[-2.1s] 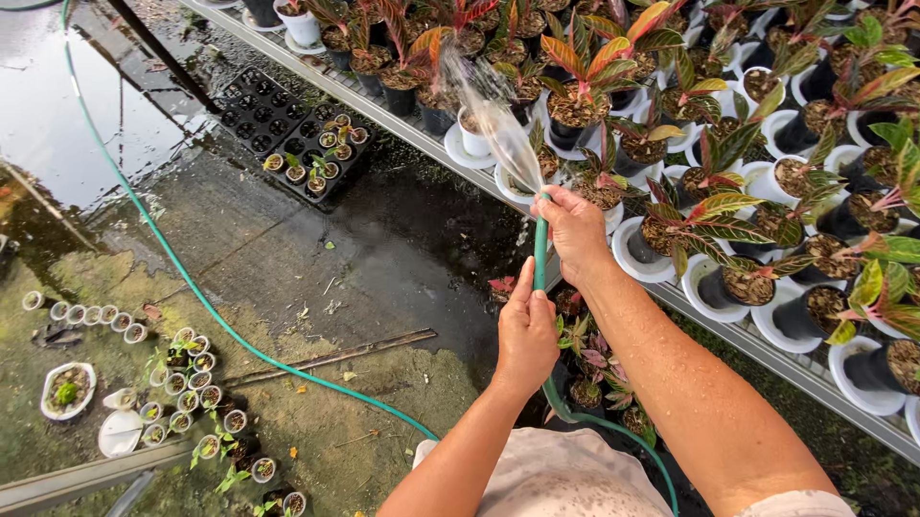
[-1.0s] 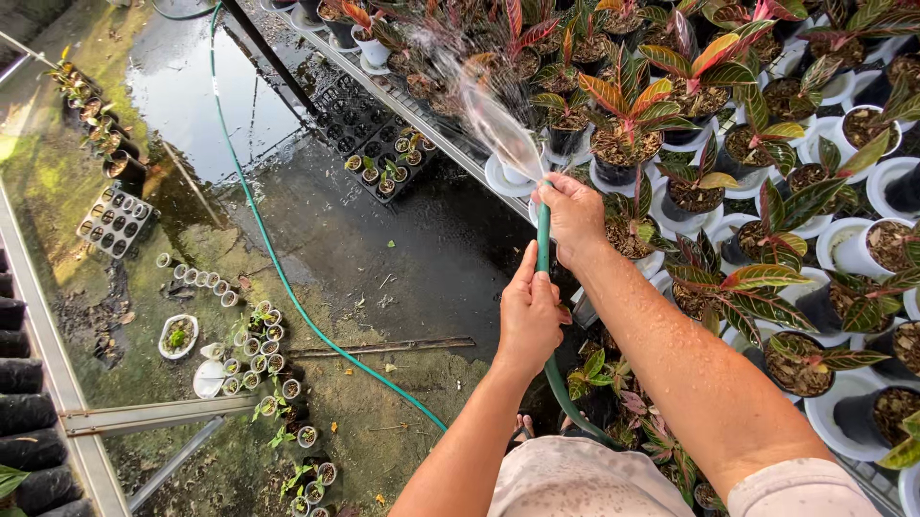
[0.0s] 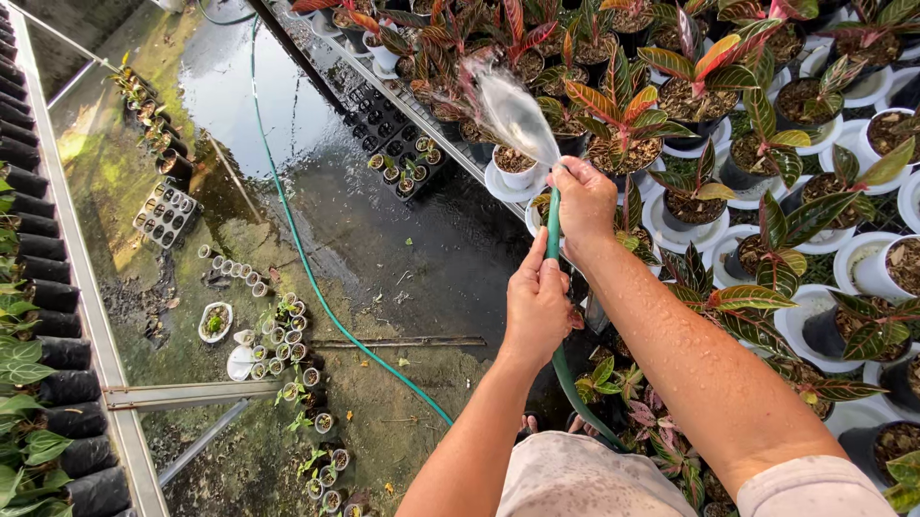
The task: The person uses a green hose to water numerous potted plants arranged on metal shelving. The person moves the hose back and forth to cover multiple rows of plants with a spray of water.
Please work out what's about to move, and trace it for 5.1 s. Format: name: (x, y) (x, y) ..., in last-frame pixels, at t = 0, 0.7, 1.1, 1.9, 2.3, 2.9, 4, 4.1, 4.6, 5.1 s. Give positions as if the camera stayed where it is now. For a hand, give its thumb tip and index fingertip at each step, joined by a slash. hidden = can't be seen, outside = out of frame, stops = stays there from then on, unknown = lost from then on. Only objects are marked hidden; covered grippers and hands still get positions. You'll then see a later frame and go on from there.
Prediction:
green garden hose: (553, 228) (551, 237) (547, 239) (568, 240) (568, 247) (613, 250) (565, 250) (556, 252) (538, 249) (541, 259)
left hand: (555, 262)/(546, 230) (555, 272)/(546, 241) (548, 268)/(542, 237) (566, 273)/(562, 241) (566, 285)/(563, 252) (610, 286)/(607, 254) (548, 276)/(555, 249) (540, 277)/(548, 248) (523, 274)/(529, 246) (528, 286)/(532, 257)
right hand: (557, 168)/(556, 161) (553, 178)/(551, 171) (551, 182)/(551, 172) (578, 184)/(576, 176) (581, 190)/(580, 182) (632, 187)/(633, 178) (593, 200)/(597, 191) (582, 199)/(587, 190) (559, 197)/(563, 190) (559, 205)/(562, 199)

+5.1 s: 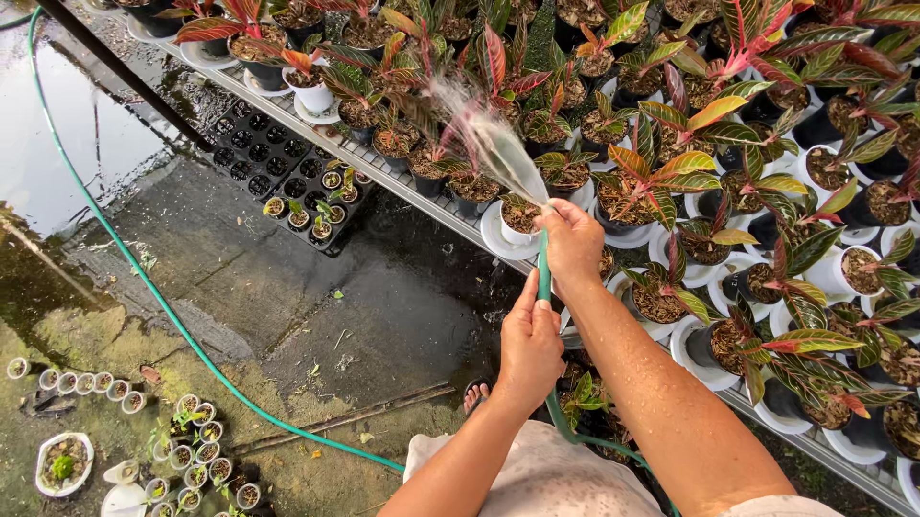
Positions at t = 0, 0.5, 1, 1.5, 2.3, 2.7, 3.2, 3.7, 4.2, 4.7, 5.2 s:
green garden hose: (543, 269) (544, 262) (549, 257) (555, 255) (557, 246) (571, 228) (590, 211) (612, 193) (626, 187) (632, 175) (620, 159)
left hand: (548, 301)/(538, 269) (551, 298)/(539, 265) (555, 295)/(542, 262) (563, 291)/(550, 257) (563, 284)/(551, 251) (577, 263)/(564, 231) (595, 245)/(585, 212) (613, 230)/(605, 199) (624, 222)/(618, 192) (631, 208)/(624, 177) (623, 191)/(616, 160)
right hand: (546, 209)/(545, 202) (541, 200)/(539, 194) (553, 195)/(551, 187) (557, 191)/(557, 183) (560, 180)/(559, 172) (577, 165)/(578, 156) (599, 146)/(600, 138) (630, 134)/(631, 126) (645, 129)/(648, 120) (655, 115)/(659, 104) (642, 101)/(646, 92)

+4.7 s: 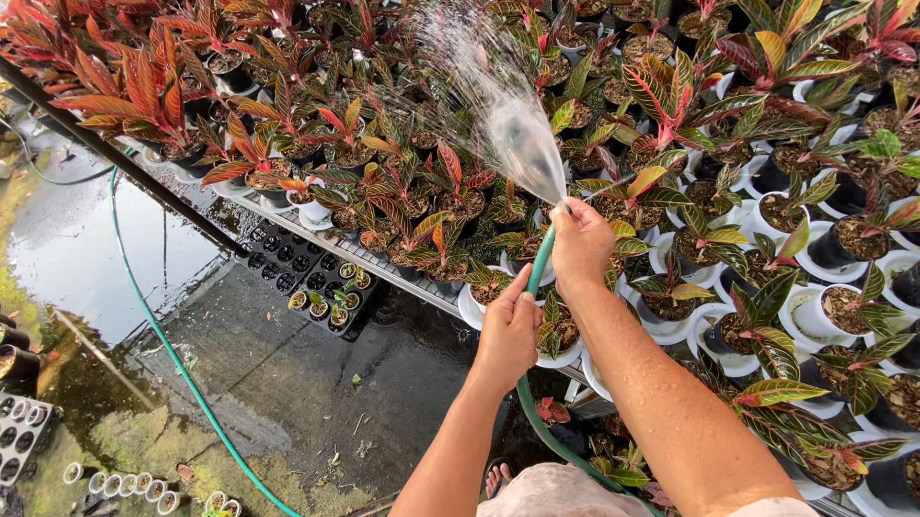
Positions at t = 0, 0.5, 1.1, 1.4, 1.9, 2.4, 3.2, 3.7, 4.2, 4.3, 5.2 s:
green garden hose: (540, 263) (529, 250) (549, 236) (558, 241) (550, 238) (536, 232) (540, 232) (499, 238) (470, 252) (468, 255) (466, 262)
left hand: (531, 295)/(531, 266) (519, 281)/(520, 253) (539, 267)/(537, 239) (547, 272)/(546, 246) (539, 268)/(540, 240) (523, 262)/(523, 233) (527, 266)/(526, 236) (490, 274)/(487, 243) (463, 288)/(457, 259) (461, 292)/(457, 261) (461, 298)/(455, 268)
right hand: (556, 210)/(562, 200) (547, 199)/(553, 190) (570, 184)/(576, 176) (576, 189)/(580, 182) (571, 184)/(576, 175) (556, 181)/(563, 171) (563, 176)/(570, 167) (509, 177)/(512, 168) (475, 194)/(478, 187) (475, 197)/(477, 189) (468, 204)/(469, 194)

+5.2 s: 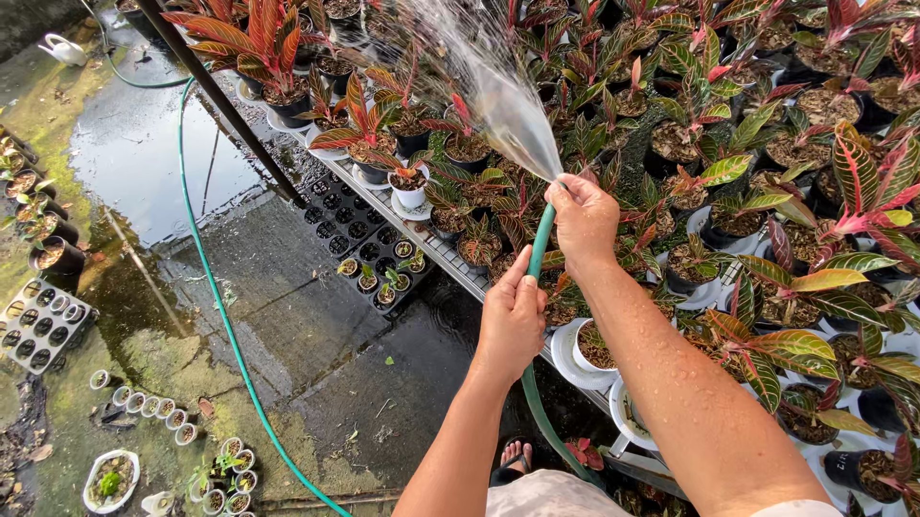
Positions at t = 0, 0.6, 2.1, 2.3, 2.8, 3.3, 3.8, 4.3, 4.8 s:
green garden hose: (540, 244) (529, 251) (568, 251) (564, 252) (547, 248) (540, 239) (532, 240) (544, 242) (628, 292)
left hand: (534, 278)/(529, 248) (526, 284)/(521, 254) (559, 279)/(558, 254) (554, 279)/(556, 253) (538, 277)/(540, 253) (531, 273)/(532, 244) (524, 273)/(523, 245) (534, 277)/(539, 249) (610, 318)/(620, 295)
right hand: (553, 186)/(555, 176) (536, 195)/(536, 186) (590, 198)/(590, 192) (584, 199)/(586, 192) (562, 197)/(565, 190) (558, 179)/(561, 172) (548, 181)/(550, 174) (569, 187)/(571, 180) (662, 250)/(667, 242)

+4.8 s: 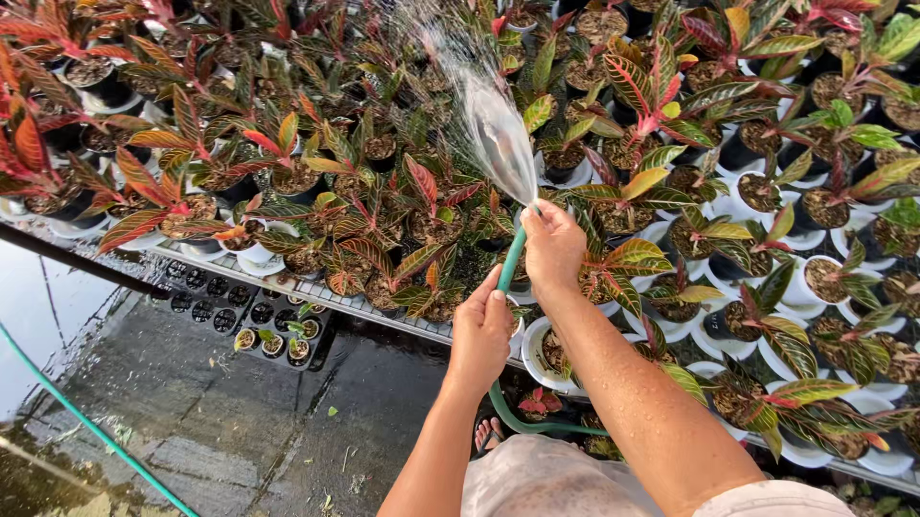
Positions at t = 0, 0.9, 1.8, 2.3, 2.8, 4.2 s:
green garden hose: (512, 260) (566, 272) (548, 254) (531, 234) (530, 239) (540, 250)
left hand: (502, 291)/(505, 266) (552, 305)/(558, 276) (533, 283)/(539, 258) (515, 263)/(520, 240) (514, 266)/(520, 243) (531, 281)/(533, 255)
right hand: (527, 212)/(530, 202) (591, 225)/(597, 215) (574, 210)/(577, 201) (557, 189)/(559, 181) (557, 195)/(561, 184) (556, 201)/(557, 191)

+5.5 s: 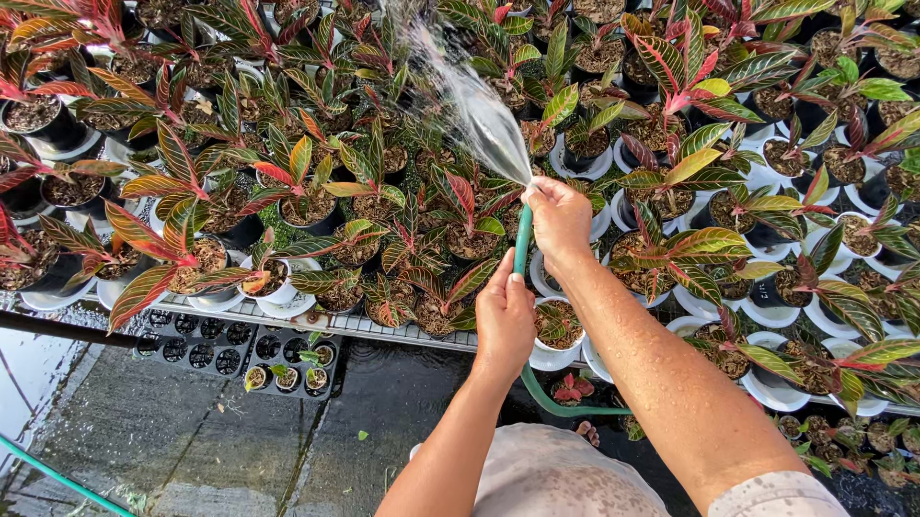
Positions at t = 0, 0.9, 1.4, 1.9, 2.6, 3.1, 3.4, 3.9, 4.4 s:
green garden hose: (522, 241) (542, 235) (539, 230) (538, 223) (556, 214) (567, 199) (576, 186) (606, 194) (621, 199)
left hand: (521, 274)/(515, 247) (535, 268)/(535, 242) (530, 264)/(529, 237) (529, 258)/(529, 232) (544, 248)/(546, 222) (554, 232)/(556, 206) (564, 217)/(568, 191) (592, 223)/(596, 200) (604, 228)/(608, 204)
right hand: (527, 191)/(524, 183) (556, 185)/(555, 176) (553, 177)/(555, 167) (550, 173)/(552, 161) (574, 162)/(577, 151) (588, 146)/(593, 135) (598, 134)/(600, 123) (634, 146)/(639, 137) (649, 154)/(655, 144)

